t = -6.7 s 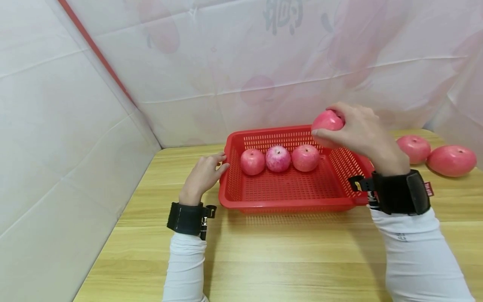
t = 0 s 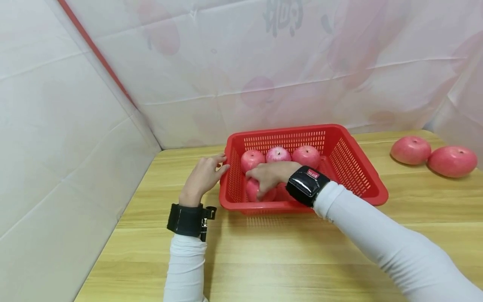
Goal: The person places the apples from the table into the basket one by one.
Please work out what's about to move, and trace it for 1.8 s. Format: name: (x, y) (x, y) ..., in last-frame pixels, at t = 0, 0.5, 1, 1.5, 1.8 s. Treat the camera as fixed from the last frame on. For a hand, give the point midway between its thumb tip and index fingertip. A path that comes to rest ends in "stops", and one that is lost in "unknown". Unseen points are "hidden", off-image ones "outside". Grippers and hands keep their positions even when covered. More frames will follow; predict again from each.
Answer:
right hand: (255, 191) (258, 193) (258, 194) (256, 191) (256, 180)

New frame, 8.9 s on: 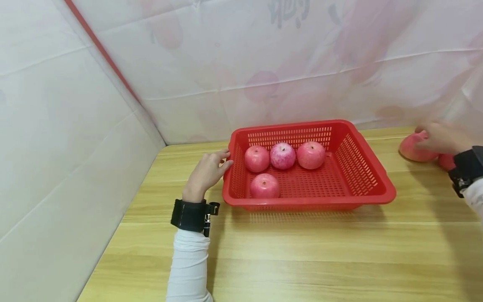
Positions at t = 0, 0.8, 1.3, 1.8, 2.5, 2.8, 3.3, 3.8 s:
pinkish-red apple: hidden (417, 149) (412, 155) (412, 161) (411, 161) (410, 159) (407, 151) (406, 145)

